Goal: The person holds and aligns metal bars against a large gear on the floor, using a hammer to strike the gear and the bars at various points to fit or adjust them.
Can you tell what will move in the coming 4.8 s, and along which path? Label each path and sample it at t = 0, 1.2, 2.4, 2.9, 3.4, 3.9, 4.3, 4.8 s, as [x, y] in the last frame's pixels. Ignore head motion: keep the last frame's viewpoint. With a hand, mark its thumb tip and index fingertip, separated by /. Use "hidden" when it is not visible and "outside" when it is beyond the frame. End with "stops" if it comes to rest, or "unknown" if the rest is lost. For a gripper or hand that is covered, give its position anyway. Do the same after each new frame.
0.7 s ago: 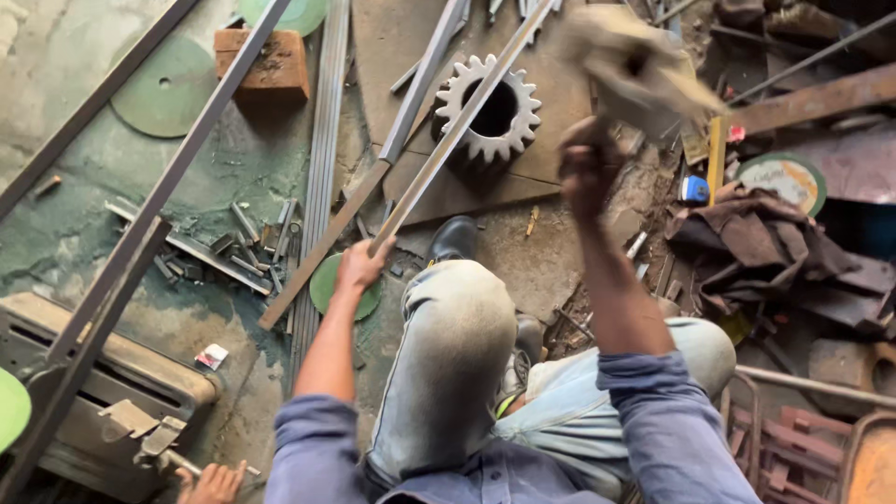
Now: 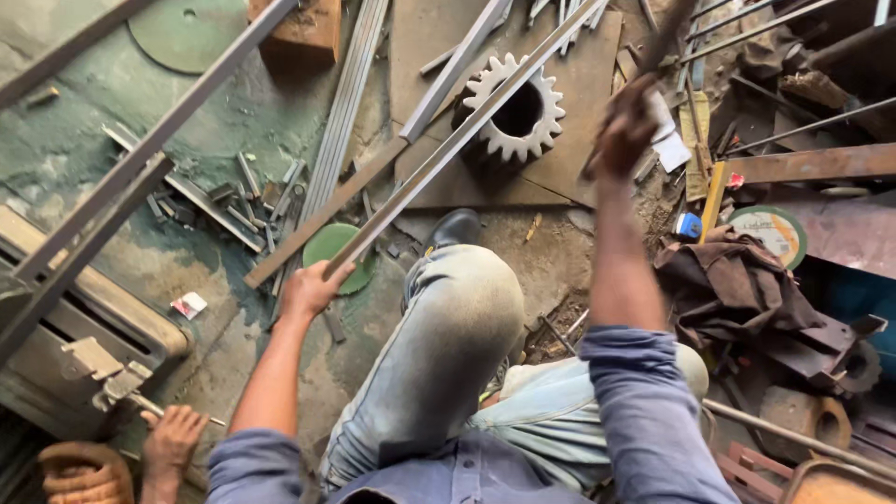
long thin metal bar: [476, 123] [561, 44] [856, 39] [856, 39] [774, 31] [670, 15] outside [865, 21]
hammer: [658, 49] [582, 185] [859, 281] [859, 281] [859, 281] [655, 195] [642, 184] [637, 192]
left hand: [350, 271]/[334, 274] [448, 194]/[441, 156] [495, 305]/[494, 192] [458, 171]/[476, 188] [427, 211]/[425, 204] [394, 232]/[381, 205] [399, 220]/[381, 209] [480, 208]/[487, 216]
right hand: [644, 95]/[616, 112] [561, 208]/[562, 231] [646, 283]/[656, 225] [724, 288]/[684, 199] [708, 174]/[669, 142] [583, 219]/[592, 220] [557, 236]/[601, 210] [562, 213]/[576, 192]

